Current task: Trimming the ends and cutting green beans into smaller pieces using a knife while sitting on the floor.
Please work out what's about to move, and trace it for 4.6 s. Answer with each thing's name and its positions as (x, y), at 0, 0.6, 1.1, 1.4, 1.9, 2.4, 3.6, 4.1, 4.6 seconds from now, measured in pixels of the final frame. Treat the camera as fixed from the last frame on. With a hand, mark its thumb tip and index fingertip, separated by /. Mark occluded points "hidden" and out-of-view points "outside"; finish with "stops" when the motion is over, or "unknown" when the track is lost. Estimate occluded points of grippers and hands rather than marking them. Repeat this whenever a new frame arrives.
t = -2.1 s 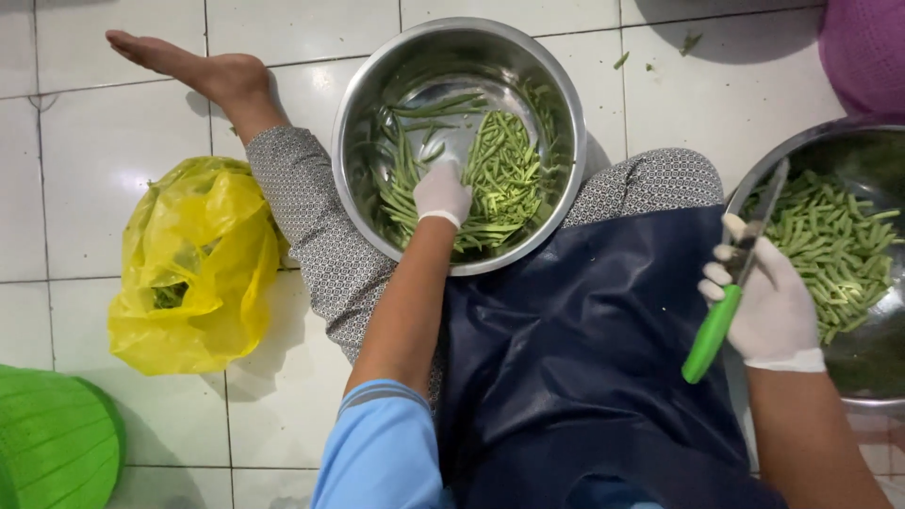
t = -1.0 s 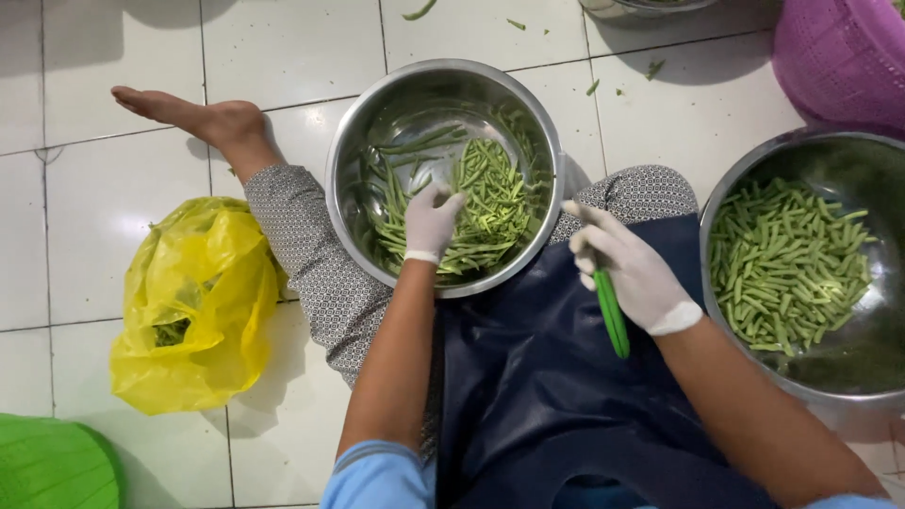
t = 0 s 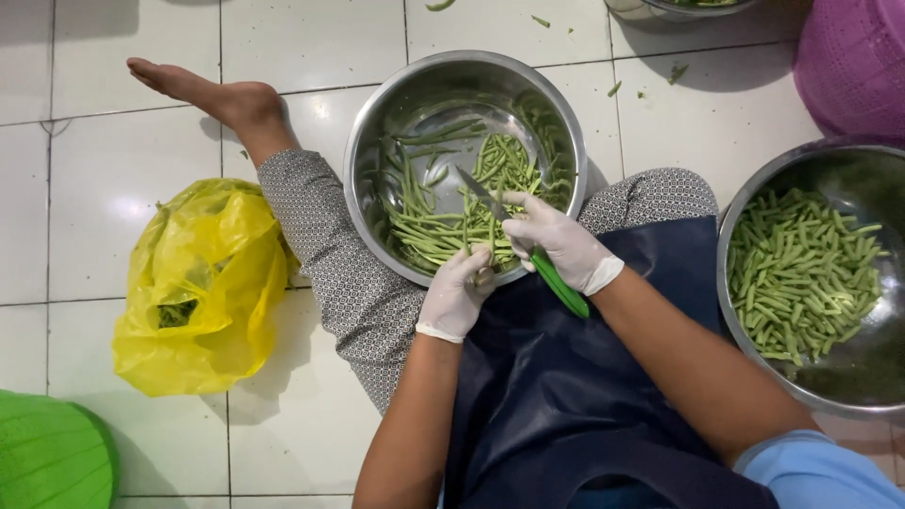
green-handled knife: (523, 242) (540, 260) (693, 283) (834, 355) (879, 382) (850, 378) (557, 259) (490, 261) (491, 259)
small bunch of green beans: (478, 238) (480, 235) (664, 233) (807, 299) (846, 310) (849, 315) hidden hidden hidden
small bunch of green beans: hidden hidden hidden hidden hidden hidden hidden (455, 246) (433, 223)
left hand: (489, 249)/(488, 248) (489, 245)/(485, 243) (669, 261)/(662, 254) (796, 328)/(800, 321) (832, 326)/(828, 322) (852, 324)/(855, 326) (498, 236)/(494, 224) (459, 243)/(453, 238) (424, 225)/(419, 216)
right hand: (505, 224)/(497, 195) (511, 232)/(495, 203) (687, 268)/(687, 233) (839, 329)/(844, 311) (892, 357)/(898, 323) (849, 358)/(871, 336) (538, 247)/(531, 195) (463, 247)/(461, 224) (474, 225)/(458, 213)

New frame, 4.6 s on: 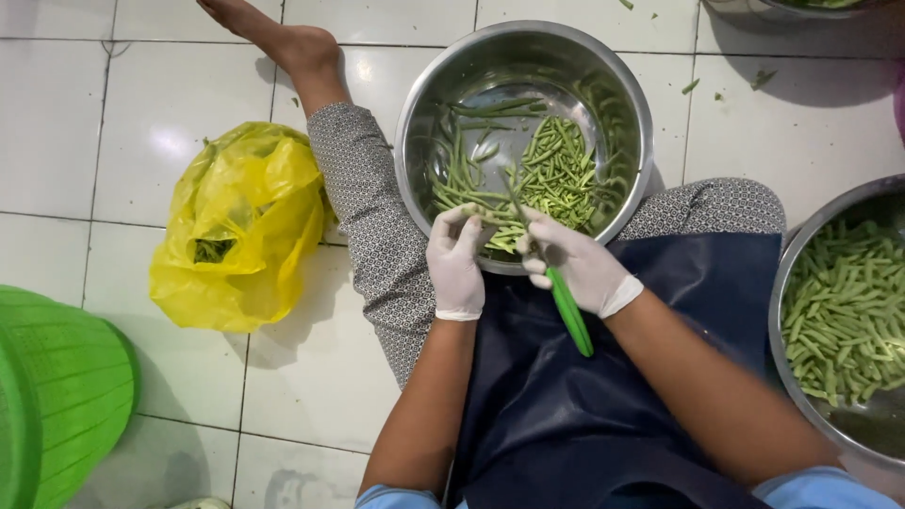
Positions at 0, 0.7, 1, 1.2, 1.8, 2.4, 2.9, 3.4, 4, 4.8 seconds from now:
green-handled knife: (546, 262) (544, 259) (573, 246) (587, 236) (582, 241) (564, 242) (571, 251) (559, 234) (607, 213) (570, 223)
small bunch of green beans: (488, 216) (490, 221) (457, 210) (483, 217) (517, 203) (529, 229) (498, 196) (502, 199) (497, 199) (524, 211)
left hand: (478, 217)/(475, 207) (482, 218)/(479, 204) (454, 211)/(461, 183) (490, 226)/(501, 216) (524, 212)/(520, 205) (536, 242)/(536, 233) (493, 197)/(494, 189) (493, 189)/(497, 182) (500, 209)/(504, 209) (530, 226)/(521, 218)
right hand: (533, 224)/(516, 208) (534, 217)/(509, 221) (563, 206)/(547, 177) (584, 194)/(555, 190) (565, 219)/(556, 194) (554, 231)/(550, 221) (567, 189)/(542, 235) (554, 182)/(525, 212) (610, 160)/(569, 165) (553, 216)/(545, 214)

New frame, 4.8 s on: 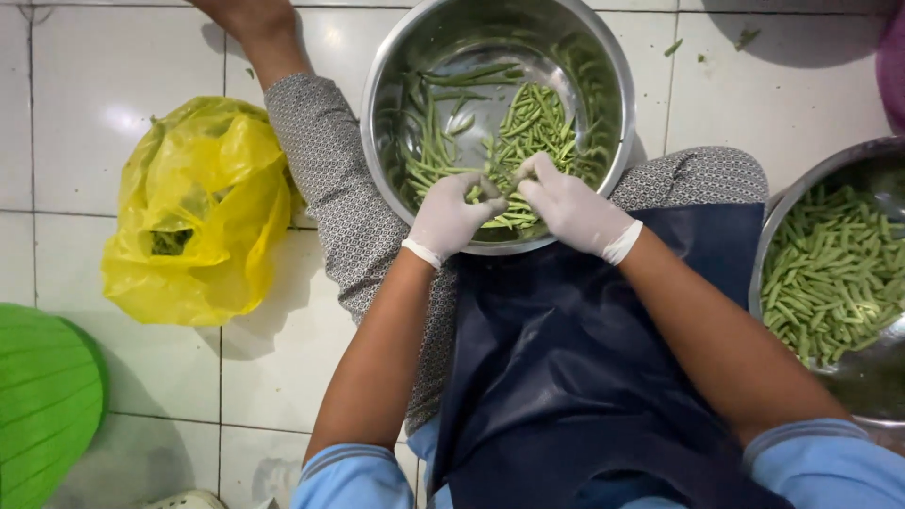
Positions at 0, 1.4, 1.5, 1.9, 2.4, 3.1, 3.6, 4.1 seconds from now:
green-handled knife: (544, 206) (510, 215) (510, 216) (489, 213) (493, 215) (529, 222) (824, 340) outside
small bunch of green beans: (498, 195) (466, 188) (462, 189) (456, 198) (474, 202) (507, 207) (710, 253) hidden
left hand: (505, 211)/(495, 203) (475, 187)/(477, 177) (478, 193)/(480, 181) (479, 207)/(484, 186) (477, 230)/(481, 221) (511, 222)/(515, 212) (728, 275)/(737, 276) (841, 282)/(861, 247)
right hand: (526, 200)/(519, 198) (495, 207)/(465, 164) (491, 204)/(460, 159) (478, 218)/(467, 188) (480, 226)/(494, 193) (512, 225)/(503, 190) (827, 269)/(818, 254) outside

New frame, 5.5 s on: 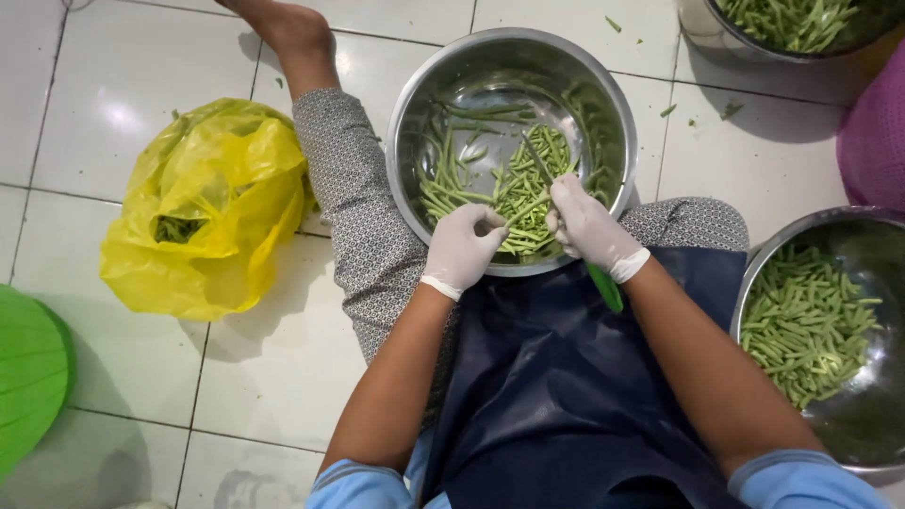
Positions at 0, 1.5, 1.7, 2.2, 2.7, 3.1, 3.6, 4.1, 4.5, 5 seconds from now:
green-handled knife: (571, 221) (538, 226) (551, 225) (608, 233) (615, 235) (585, 239) (583, 218) (563, 231) (569, 224) (567, 236)
small bunch of green beans: (498, 226) (487, 188) (500, 190) (509, 223) (526, 201) (540, 193) (508, 176) (501, 171) (499, 171) (495, 183)
left hand: (505, 235)/(502, 229) (463, 176)/(484, 174) (495, 182)/(518, 183) (515, 234)/(519, 229) (538, 220)/(532, 209) (543, 208)/(535, 200) (511, 173)/(517, 171) (486, 161)/(489, 158) (473, 162)/(478, 154) (468, 170)/(471, 159)
right hand: (558, 194)/(548, 202) (534, 164)/(499, 208) (542, 168)/(515, 204) (623, 177)/(571, 186) (608, 172)/(577, 216) (564, 188)/(557, 197) (588, 165)/(548, 194) (563, 175)/(529, 209) (572, 168)/(538, 209) (567, 182)/(531, 201)

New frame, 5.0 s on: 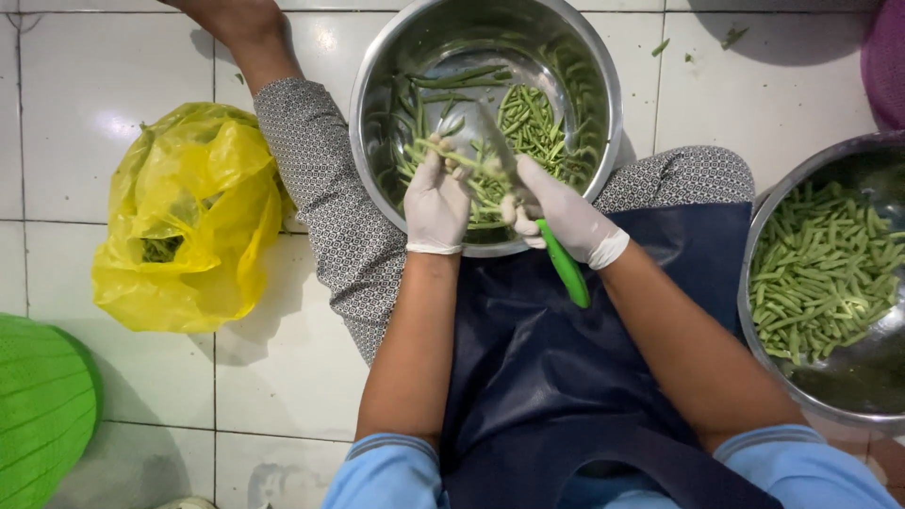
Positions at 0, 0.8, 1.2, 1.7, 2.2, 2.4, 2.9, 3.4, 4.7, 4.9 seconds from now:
green-handled knife: (534, 211) (534, 207) (562, 205) (595, 213) (812, 294) outside (883, 369) outside (853, 396) (855, 386)
small bunch of green beans: (461, 160) (474, 173) (477, 165) (534, 155) (784, 246) (883, 290) (831, 311) (859, 340) (823, 365) hidden
left hand: (431, 149)/(433, 138) (451, 163)/(458, 157) (457, 160)/(458, 146) (544, 161)/(542, 143) (799, 272)/(813, 256) (863, 310)/(890, 285) (831, 329)/(853, 286) (798, 344)/(792, 340) (814, 363)/(810, 362) (832, 364)/(835, 326)
right hand: (526, 153)/(496, 176) (530, 144)/(494, 195) (553, 147)/(527, 148) (605, 150)/(562, 218) (843, 236)/(779, 267) outside (901, 343)/(881, 297) outside (885, 357)/(856, 351) (896, 352)/(853, 348)

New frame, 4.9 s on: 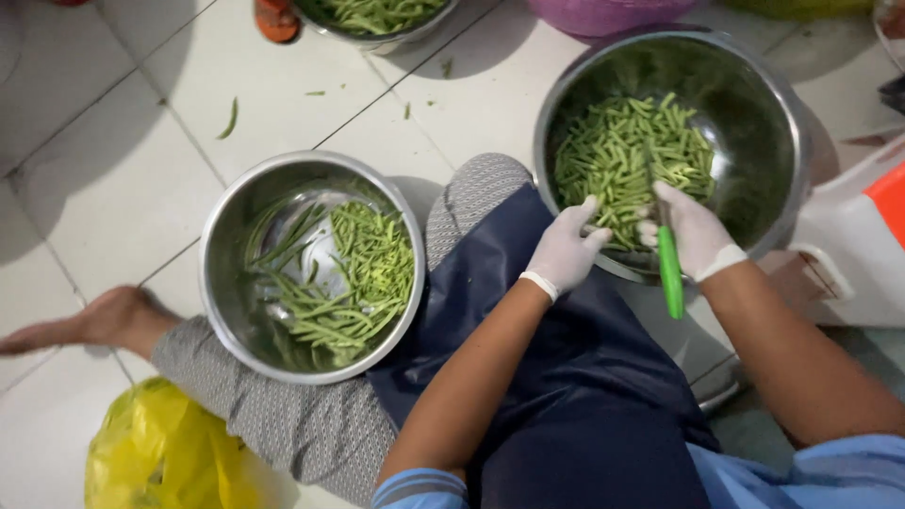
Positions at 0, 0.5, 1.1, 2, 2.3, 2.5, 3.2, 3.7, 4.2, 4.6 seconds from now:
green-handled knife: (662, 225) (551, 213) (350, 282) (265, 311) (290, 303) (317, 300) (324, 313) (307, 326) (318, 317) (332, 284)
green bean: hidden hidden hidden (250, 309) (258, 306) (265, 293) (280, 312) (266, 325) (262, 321) (249, 312)
left hand: (606, 235)/(594, 205) (326, 295)/(334, 290) (331, 313)/(331, 310) (266, 301)/(263, 290) (268, 304)/(265, 291) (271, 310)/(268, 287) (288, 314)/(274, 295) (269, 319)/(260, 319) (266, 318)/(261, 311) (277, 319)/(272, 303)
right hand: (658, 183)/(639, 200) (538, 175)/(507, 175) (322, 264)/(307, 260) (244, 320)/(233, 312) (262, 307)/(243, 294) (271, 290)/(259, 278) (280, 306)/(274, 293) (262, 290)/(277, 337) (276, 289)/(298, 333) (287, 256)/(294, 280)

